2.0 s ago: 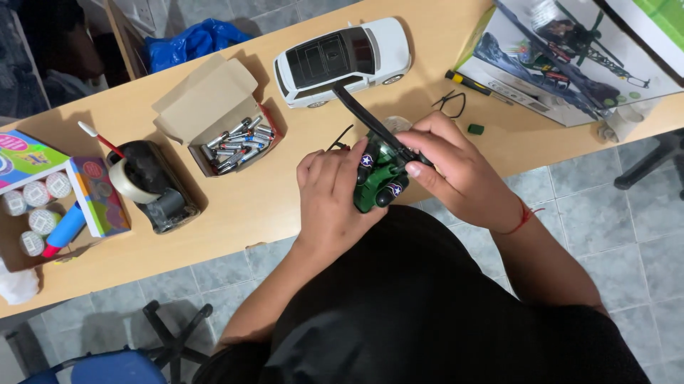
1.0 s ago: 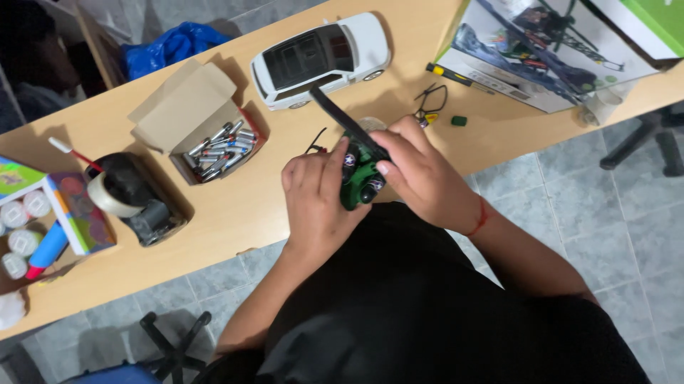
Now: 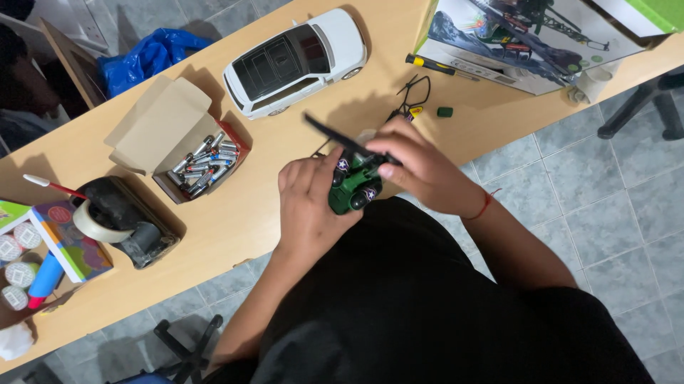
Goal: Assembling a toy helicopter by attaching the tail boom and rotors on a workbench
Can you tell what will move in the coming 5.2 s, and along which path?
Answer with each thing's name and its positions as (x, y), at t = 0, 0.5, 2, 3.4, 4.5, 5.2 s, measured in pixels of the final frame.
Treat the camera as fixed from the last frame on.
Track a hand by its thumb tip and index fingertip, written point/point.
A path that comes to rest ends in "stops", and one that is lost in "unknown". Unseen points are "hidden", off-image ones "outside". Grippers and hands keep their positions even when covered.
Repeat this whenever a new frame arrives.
green toy helicopter body: (355, 179) (329, 175) (352, 200) (361, 207) (363, 195) (361, 196)
black rotor blades: (378, 159) (457, 117) (401, 190) (390, 192) (388, 170) (381, 178)
left hand: (354, 201)/(337, 151) (333, 196)/(306, 147) (362, 225)/(346, 185) (378, 230)/(346, 177) (379, 223)/(341, 169) (381, 222)/(343, 171)
right hand: (384, 162)/(370, 145) (443, 122)/(450, 100) (370, 190)/(374, 166) (377, 205)/(379, 188) (382, 183)/(369, 152) (381, 187)/(367, 157)

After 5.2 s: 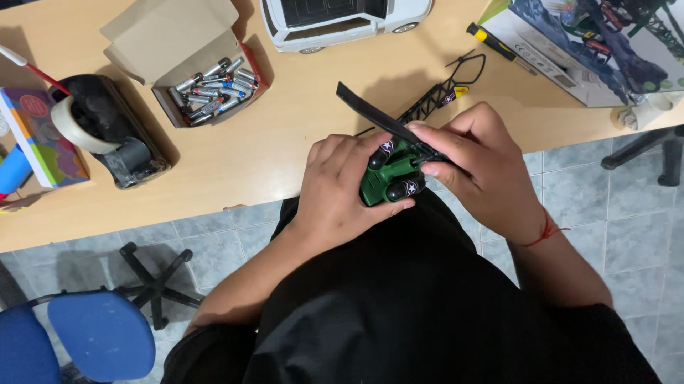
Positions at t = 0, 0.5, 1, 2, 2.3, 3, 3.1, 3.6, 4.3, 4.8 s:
green toy helicopter body: (393, 169) (397, 174) (402, 176) (380, 133) (342, 113) (317, 134) stops
black rotor blades: (430, 154) (433, 157) (435, 163) (405, 117) (336, 136) (304, 142) (302, 140) (306, 141) (303, 144) (305, 151)
left hand: (414, 202)/(387, 135) (415, 201)/(390, 135) (424, 202)/(396, 145) (394, 163)/(377, 118) (342, 153)/(324, 126) (272, 134)/(274, 122) (273, 136)/(274, 124) (282, 139)/(280, 132) (280, 138)/(273, 140) (285, 151)/(275, 148)
right hand: (427, 163)/(418, 126) (434, 166)/(422, 150) (426, 176)/(427, 156) (435, 116)/(429, 106) (369, 148)/(371, 133) (330, 150)/(335, 138) (330, 147)/(338, 137) (339, 148)/(340, 150) (315, 166)/(325, 165) (308, 173)/(316, 172)

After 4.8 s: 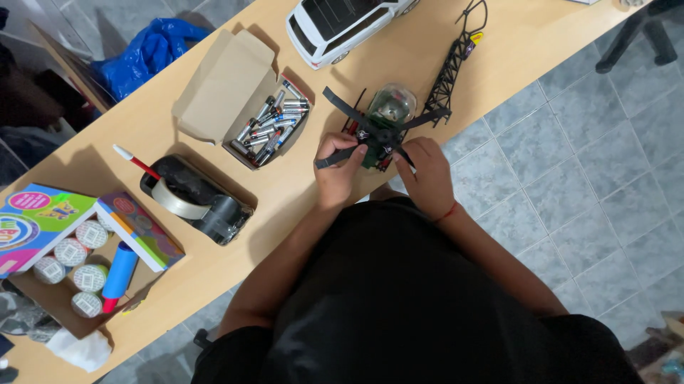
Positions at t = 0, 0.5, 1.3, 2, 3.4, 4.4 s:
green toy helicopter body: (383, 126) (383, 126) (387, 127) (445, 107) (522, 91) (599, 131)
black rotor blades: (383, 137) (383, 137) (388, 133) (437, 74) (547, 41) (644, 91)
black lattice tail boom: (451, 66) (451, 66) (507, 160) (561, 229) (657, 151) outside
left hand: (366, 144)/(354, 146) (369, 156)/(350, 140) (378, 158)/(381, 97) (469, 120)/(416, 94) (560, 105)/(494, 89) (627, 169)/(556, 81)
right hand: (394, 153)/(399, 150) (421, 142)/(417, 142) (479, 149)/(478, 155) (508, 196)/(535, 182) (607, 129)/(628, 118) outside

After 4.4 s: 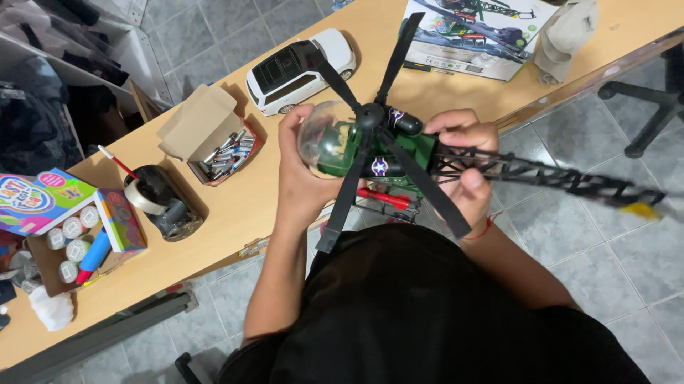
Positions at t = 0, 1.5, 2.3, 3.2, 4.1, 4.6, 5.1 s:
green toy helicopter body: (366, 149) (363, 169) (364, 228) (364, 230) (389, 232) (376, 244) (394, 249)
black rotor blades: (370, 115) (357, 127) (337, 248) (311, 300) (370, 278) (329, 271) (371, 300)
black lattice tail boom: (545, 176) (548, 182) (616, 298) (450, 287) (582, 203) (555, 139) (598, 218)
left hand: (368, 176)/(302, 103) (357, 200)/(287, 138) (288, 202)/(272, 182) (280, 180)/(344, 158) (294, 267)/(338, 166) (332, 269)/(376, 195) (351, 285)/(407, 208)
right hand: (476, 171)/(450, 140) (454, 184)/(431, 143) (568, 306)/(537, 298) (470, 342)/(468, 353) (520, 209)/(480, 228) (494, 168)/(443, 201) (595, 261)/(484, 241)

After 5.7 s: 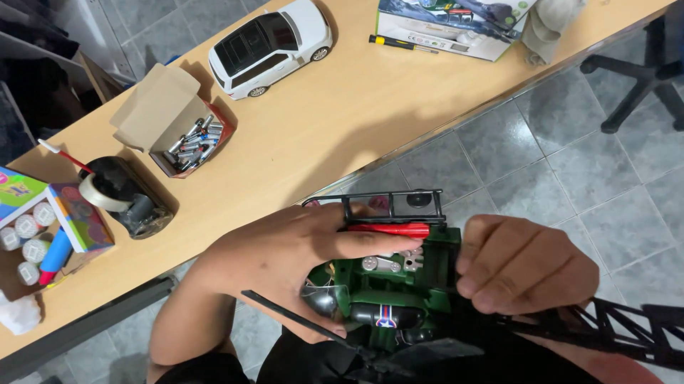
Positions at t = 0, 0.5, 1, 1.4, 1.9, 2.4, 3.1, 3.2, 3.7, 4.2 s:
green toy helicopter body: (379, 283) (381, 286) (382, 280) (388, 287) (384, 286) (384, 282) (382, 269) (379, 271) (390, 270) (380, 258)
black rotor blades: (376, 361) (376, 369) (373, 366) (383, 372) (382, 372) (388, 366) (365, 352) (367, 357) (360, 344) (318, 256)
black lattice tail boom: (593, 323) (602, 326) (620, 343) (608, 331) (586, 337) (590, 314) (575, 273) (575, 293) (584, 277) (453, 117)
left hand: (346, 338)/(415, 242) (338, 349)/(373, 247) (337, 344)/(374, 240) (348, 350)/(383, 248) (343, 351)/(381, 247) (347, 344)/(384, 244) (341, 312)/(374, 227) (340, 321)/(375, 232) (348, 306)/(386, 230) (350, 255)/(381, 223)
right hand: (499, 311)/(490, 308) (557, 348)/(480, 296) (625, 379)/(524, 309) (557, 365)/(481, 298) (525, 317)/(453, 308) (481, 296)/(456, 289) (457, 293)/(428, 245) (474, 297)/(432, 256) (476, 303)/(444, 243) (398, 227)/(388, 206)

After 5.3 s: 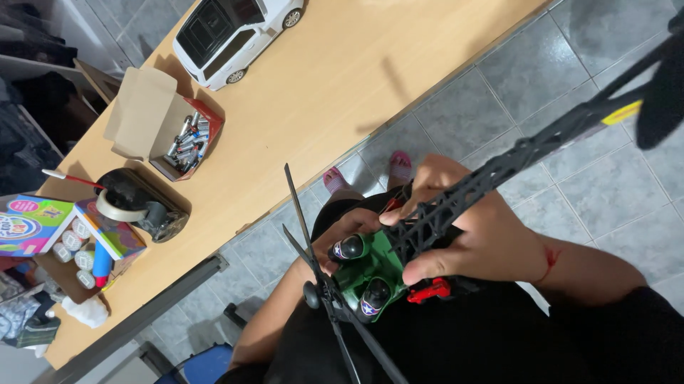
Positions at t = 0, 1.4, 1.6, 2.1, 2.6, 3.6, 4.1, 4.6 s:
green toy helicopter body: (369, 269) (330, 219) (325, 213) (287, 178) (243, 164) (141, 203) (93, 230) (70, 224)
black rotor blades: (315, 294) (300, 259) (303, 240) (278, 159) (220, 134) (88, 168) (86, 189) (72, 186)
black lattice tail boom: (518, 158) (443, 132) (433, 136) (398, 110) (365, 78) (46, 67) (70, 80) (49, 86)
left hand: (331, 270)/(377, 226) (297, 234)/(326, 168) (301, 220)/(324, 162) (231, 197)/(256, 151) (222, 186)/(214, 144) (103, 221)/(151, 203) (125, 241)/(150, 214) (116, 239)/(134, 211)
right hand: (403, 276)/(391, 220) (409, 188)/(410, 125) (368, 194)/(371, 163) (341, 156)/(342, 144) (331, 125)/(327, 122) (108, 196)/(117, 185) (22, 258)/(39, 232) outside/(3, 223)

